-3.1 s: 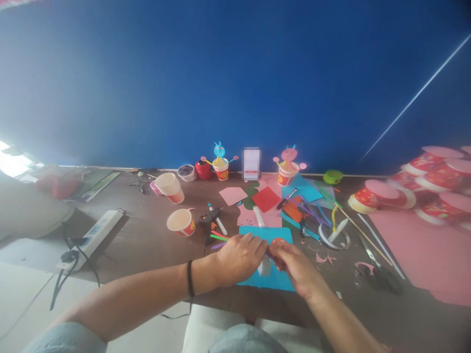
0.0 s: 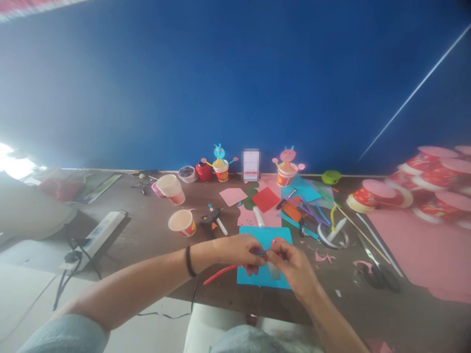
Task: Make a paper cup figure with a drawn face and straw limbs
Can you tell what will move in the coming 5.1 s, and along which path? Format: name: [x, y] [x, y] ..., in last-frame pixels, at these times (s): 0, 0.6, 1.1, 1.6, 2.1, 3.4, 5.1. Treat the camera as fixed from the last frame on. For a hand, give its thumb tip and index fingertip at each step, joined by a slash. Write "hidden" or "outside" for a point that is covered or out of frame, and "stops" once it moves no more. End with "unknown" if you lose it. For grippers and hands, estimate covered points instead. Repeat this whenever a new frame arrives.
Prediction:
bunch of colored straws: [235, 265] [236, 271] [236, 265] [241, 263] [258, 252] [239, 230] [239, 244]
small tape roll: [274, 270] [275, 271] [271, 264] [275, 260] [276, 264] [268, 244] [277, 259]
black-handled scissors: [378, 269] [378, 269] [378, 269] [378, 269] [378, 269] [398, 271] hidden
left hand: [265, 265]/[259, 271] [267, 268]/[263, 270] [266, 253]/[261, 263] [267, 250]/[264, 257] [265, 256]/[263, 260] [264, 236]/[262, 237] [271, 247]/[272, 248]
right hand: [268, 250]/[273, 263] [266, 249]/[273, 264] [270, 241]/[274, 257] [270, 250]/[271, 250] [270, 254]/[272, 256] [389, 277]/[392, 266] unknown

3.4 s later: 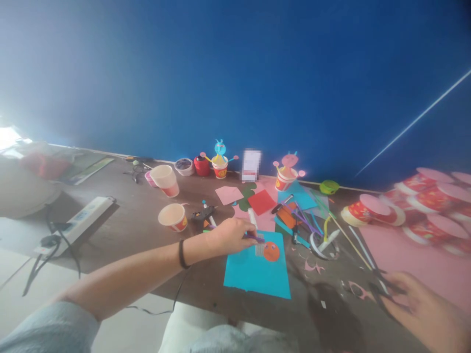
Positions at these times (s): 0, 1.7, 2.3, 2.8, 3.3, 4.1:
bunch of colored straws: [232, 232] [231, 247] [231, 246] [221, 237] [224, 237] [216, 244]
small tape roll: [260, 249] [267, 269] [265, 265] [252, 260] [252, 264] [242, 259]
black-handled scissors: [385, 289] hidden [282, 258] [289, 264] [282, 263] [268, 265]
left hand: [257, 241]/[254, 241] [263, 254]/[264, 254] [263, 249]/[261, 250] [251, 246]/[251, 246] [251, 251]/[252, 252] [245, 232]/[239, 233]

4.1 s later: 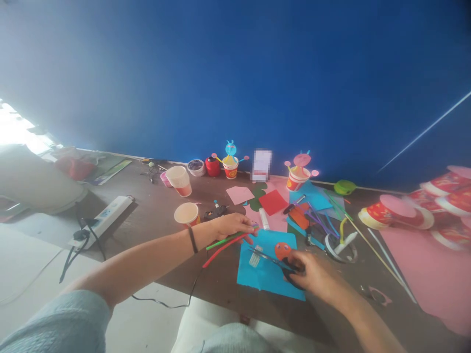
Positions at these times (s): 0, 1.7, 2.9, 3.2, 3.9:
bunch of colored straws: [230, 241] [280, 257] [281, 266] [281, 260] [282, 255]
small tape roll: [256, 256] [292, 226] stops
black-handled scissors: [282, 264] hidden [355, 292] stops
left hand: [259, 230]/[252, 231] [292, 231]/[288, 235] [285, 251]/[294, 258] [282, 247]/[292, 253] [288, 265]/[295, 271]

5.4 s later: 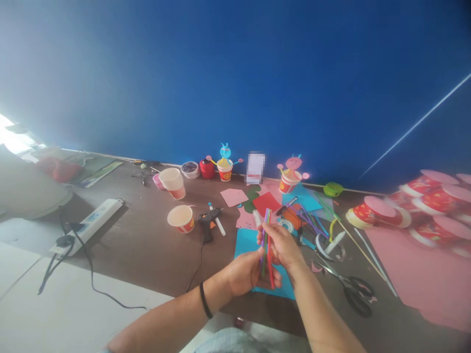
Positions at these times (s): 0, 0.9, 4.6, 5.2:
bunch of colored straws: [266, 247] [251, 244] [267, 241] [267, 241]
black-handled scissors: [348, 285] [348, 285] hidden [278, 268]
red and white paper cup: [181, 220] [179, 221] [236, 218] [245, 226]
left hand: [265, 249]/[279, 265] [186, 230]/[151, 210] [236, 209]/[239, 206] [245, 214]/[250, 212]
right hand: [265, 222]/[258, 228] [254, 232]/[257, 219] unknown

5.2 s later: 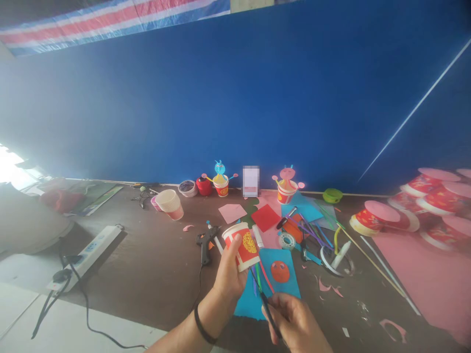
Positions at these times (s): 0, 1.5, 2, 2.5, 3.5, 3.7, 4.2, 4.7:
black-handled scissors: [266, 302] hidden hidden [298, 299] [320, 283] [319, 277] stops
red and white paper cup: [242, 246] [241, 236] [247, 258] [245, 259] [240, 247] [241, 245] [242, 243] [243, 242]
left hand: [240, 234]/[246, 231] [234, 225]/[243, 224] [246, 255]/[259, 243] [251, 264]/[254, 244] [244, 240]/[241, 240] [245, 238]/[240, 235] [247, 237]/[230, 227] [249, 237]/[234, 226]

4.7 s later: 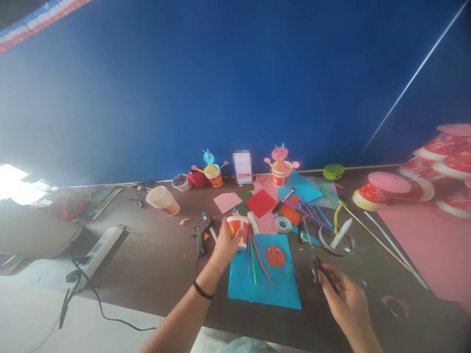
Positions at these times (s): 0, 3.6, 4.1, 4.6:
black-handled scissors: [315, 260] hidden [278, 278] [272, 276]
red and white paper cup: [237, 231] [228, 243] [226, 240] [233, 221]
left hand: [241, 226]/[228, 217] [232, 244]/[233, 228] [228, 239]/[234, 222] [231, 241]/[233, 226]

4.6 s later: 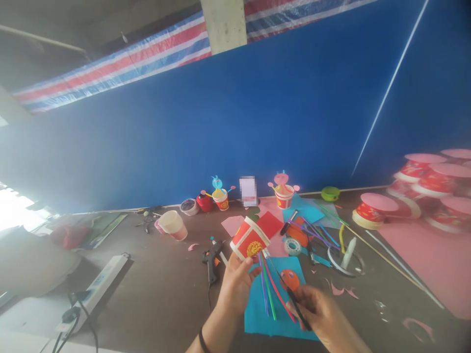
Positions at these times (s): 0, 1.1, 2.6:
black-handled scissors: [292, 297] [285, 291] [282, 295]
red and white paper cup: [250, 240] [257, 254] [253, 254]
right hand: [284, 301]/[298, 312] [279, 296]/[289, 304] [275, 302]/[292, 307]

